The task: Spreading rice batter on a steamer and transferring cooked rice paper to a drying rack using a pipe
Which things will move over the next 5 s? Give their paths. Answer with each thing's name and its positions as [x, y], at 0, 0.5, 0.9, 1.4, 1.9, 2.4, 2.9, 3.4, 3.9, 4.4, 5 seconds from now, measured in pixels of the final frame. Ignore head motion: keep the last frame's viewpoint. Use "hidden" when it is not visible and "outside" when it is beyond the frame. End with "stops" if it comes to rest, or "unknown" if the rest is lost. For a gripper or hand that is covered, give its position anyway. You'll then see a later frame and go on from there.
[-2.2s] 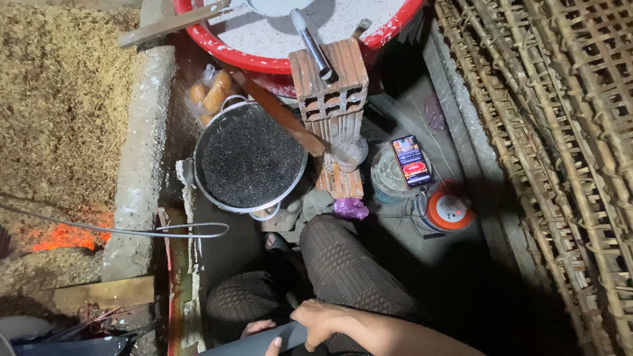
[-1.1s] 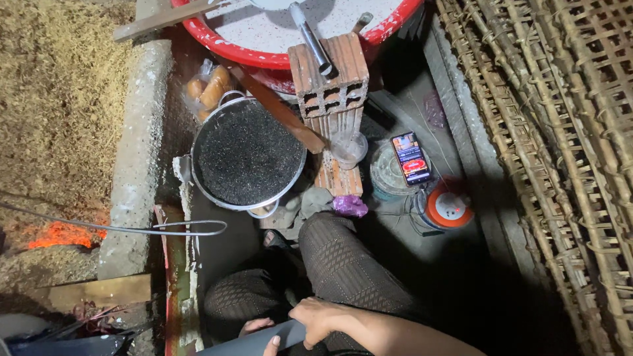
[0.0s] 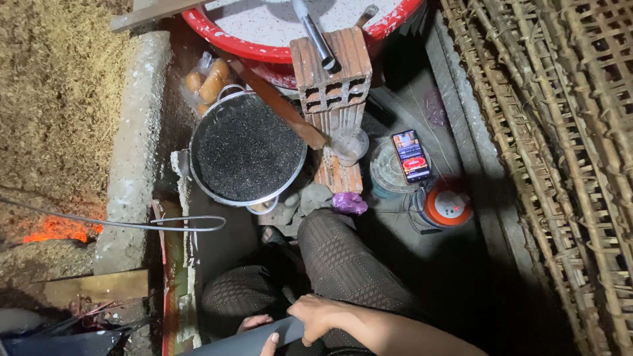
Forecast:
gray plastic pipe: [251, 342] [250, 343] [249, 343] [247, 345] [243, 347] [240, 348] stops

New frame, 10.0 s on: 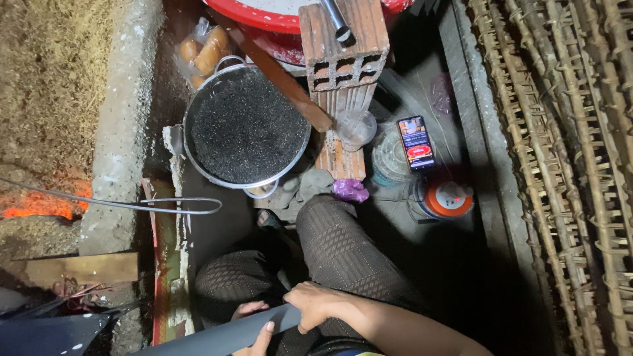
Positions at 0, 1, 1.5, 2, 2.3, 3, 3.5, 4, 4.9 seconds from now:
gray plastic pipe: [226, 337] [223, 339] [219, 343] [219, 343] [219, 343] [217, 345] [214, 346] [213, 347] outside

